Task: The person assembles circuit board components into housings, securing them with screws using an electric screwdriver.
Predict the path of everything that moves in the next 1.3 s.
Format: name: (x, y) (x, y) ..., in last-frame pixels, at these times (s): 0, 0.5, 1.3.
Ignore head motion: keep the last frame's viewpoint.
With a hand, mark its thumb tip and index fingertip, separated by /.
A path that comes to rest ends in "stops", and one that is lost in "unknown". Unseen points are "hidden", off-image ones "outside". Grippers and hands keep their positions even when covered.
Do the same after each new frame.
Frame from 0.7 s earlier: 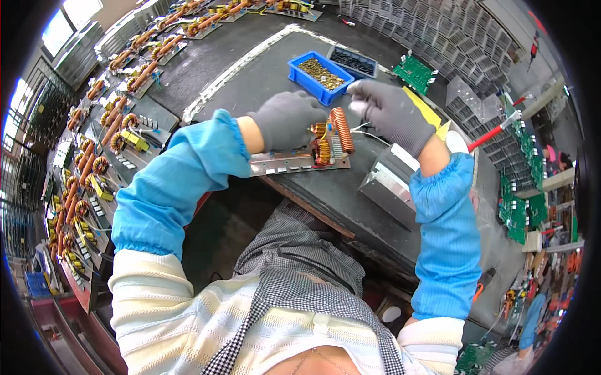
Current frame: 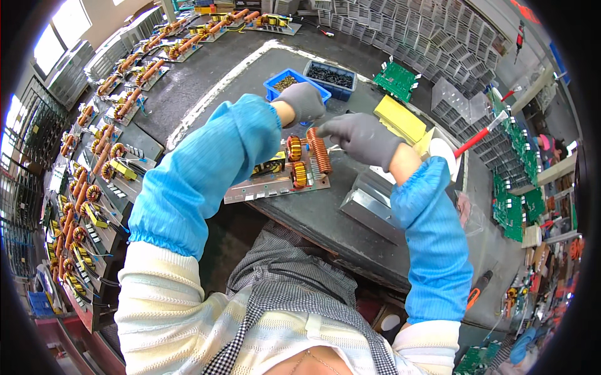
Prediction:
left hand: (316, 114)/(314, 111) (347, 114)/(349, 113) (266, 172)/(255, 158)
right hand: (338, 138)/(322, 130) (331, 138)/(314, 130) (332, 154)/(315, 130)

